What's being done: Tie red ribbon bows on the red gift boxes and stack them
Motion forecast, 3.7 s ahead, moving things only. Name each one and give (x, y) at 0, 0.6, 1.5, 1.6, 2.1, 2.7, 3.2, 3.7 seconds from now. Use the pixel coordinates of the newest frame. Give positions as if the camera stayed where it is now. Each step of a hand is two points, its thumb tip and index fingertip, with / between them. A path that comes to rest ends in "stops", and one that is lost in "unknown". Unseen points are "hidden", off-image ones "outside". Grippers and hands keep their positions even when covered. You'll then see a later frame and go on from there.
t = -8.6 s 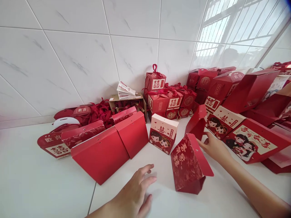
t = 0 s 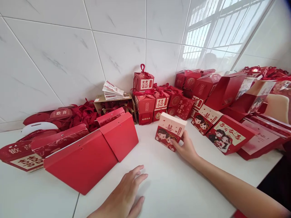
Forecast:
cream and red cartoon couple gift box: (170, 132) (196, 119) (189, 120) stops
plain red gift box: (121, 136) (121, 136) (121, 136) (121, 136) (121, 137) (114, 140) (164, 143) (181, 127)
red floral gift box: (110, 117) (110, 117) (110, 117) (110, 117) (110, 118) (93, 130) (148, 135) hidden
plain red gift box: (82, 162) (82, 162) (82, 162) (82, 162) (82, 162) (82, 162) (82, 162) (78, 171)
left hand: (137, 195)/(147, 178) (138, 193)/(147, 177) (137, 195)/(147, 178) (137, 197)/(148, 180) (139, 205)/(146, 193) (143, 206)/(146, 191) (139, 206)/(146, 192) (60, 161)/(50, 152)
right hand: (172, 139)/(176, 130) (194, 123)/(207, 116) (186, 125)/(196, 117) (168, 131)/(172, 121) (127, 142)/(129, 134) (124, 139)/(120, 132) (172, 145)/(170, 137) (183, 132)/(192, 136)

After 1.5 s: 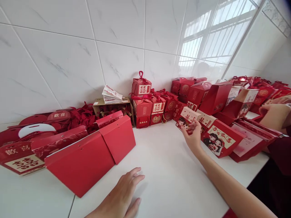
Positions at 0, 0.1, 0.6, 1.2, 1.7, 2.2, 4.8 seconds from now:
plain red gift box: (119, 139) (119, 139) (120, 139) (113, 141) (160, 145) (176, 129) (232, 157)
red floral gift box: (109, 120) (109, 120) (110, 120) (92, 132) (144, 137) hidden (198, 137)
plain red gift box: (81, 162) (81, 162) (81, 162) (81, 162) (81, 162) (78, 171) (109, 185)
red floral gift box: (60, 141) (60, 141) (60, 141) (60, 141) (60, 141) (65, 140) (107, 153)
left hand: (134, 196)/(144, 178) (134, 198)/(145, 181) (136, 206)/(143, 193) (140, 208)/(143, 192) (136, 207)/(143, 193) (62, 159)/(51, 151) (95, 186)/(98, 171)
right hand: (182, 128)/(191, 121) (165, 133)/(169, 123) (125, 144)/(127, 136) (123, 140)/(119, 134) (169, 147)/(167, 139) (179, 135)/(188, 138) (166, 176)/(166, 144)

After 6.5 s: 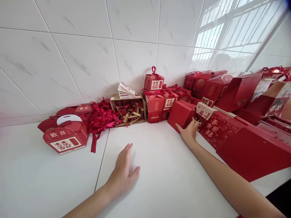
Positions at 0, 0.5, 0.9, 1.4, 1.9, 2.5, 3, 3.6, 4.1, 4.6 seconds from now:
plain red gift box: (180, 116) (176, 117) (177, 118) (197, 130) (204, 129) (195, 131) stops
red floral gift box: (191, 107) (187, 113) (187, 113) (187, 113) (187, 113) (184, 115) (187, 117) (180, 114) stops
red box with white flap and cord handles: (66, 136) (66, 136) (66, 136) (66, 136) (66, 136) (66, 136) (66, 136) (66, 136) (53, 144) (111, 155)
left hand: (136, 165)/(132, 145) (136, 165)/(132, 145) (136, 165)/(131, 145) (136, 167)/(133, 146) (136, 166)/(134, 146) (136, 167)/(134, 147) (136, 168)/(137, 150) (91, 131)/(75, 121) (54, 130)/(27, 126) (104, 160)/(111, 139)
right hand: (178, 124)/(192, 117) (176, 125)/(185, 121) (176, 129)/(185, 121) (198, 143)/(208, 136) (205, 141)/(218, 140) (185, 109)/(191, 106) (187, 112)/(194, 102) (131, 152)/(132, 134) (129, 132)/(128, 123) (128, 121)/(126, 123)

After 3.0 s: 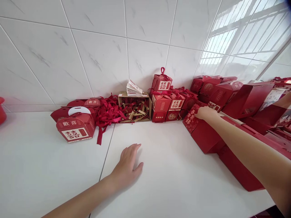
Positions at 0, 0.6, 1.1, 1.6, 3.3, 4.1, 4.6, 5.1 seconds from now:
red floral gift box: (192, 119) (187, 113) stops
red box with white flap and cord handles: (76, 127) (76, 127) (66, 132) (119, 147) (146, 159) stops
red satin ribbon: hidden hidden hidden hidden (124, 142) (169, 136) (162, 141) (152, 148)
left hand: (140, 162)/(141, 146) (100, 123)/(86, 113) (68, 119)/(44, 113) (113, 150)/(118, 132) (128, 146)/(127, 151) unknown
right hand: (193, 114)/(200, 105) (136, 148)/(137, 131) (133, 129)/(133, 120) (136, 117)/(133, 118) (134, 135)/(136, 153) (167, 98)/(162, 95) (190, 92)/(184, 91) (146, 155)/(128, 139)

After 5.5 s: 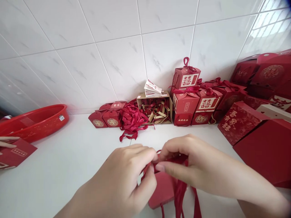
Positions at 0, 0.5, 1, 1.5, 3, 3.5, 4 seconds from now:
red box with white flap and cord handles: (161, 189) (168, 179) (146, 158) (144, 154) (147, 163) (143, 161) (152, 156)
red satin ribbon: (181, 185) (208, 188) (204, 180) (201, 176) (201, 174) (177, 176) (172, 159)
left hand: (150, 167)/(148, 179) (161, 177)/(156, 185) (145, 146)/(147, 144) (143, 142)/(147, 140) (154, 146)/(156, 153) (141, 137)/(138, 122) (153, 148)/(149, 131)
right hand: (161, 164)/(166, 172) (203, 156)/(213, 163) (182, 148)/(193, 152) (169, 145)/(180, 146) (171, 143)/(182, 148) (159, 132)/(161, 142) (170, 120)/(167, 134)

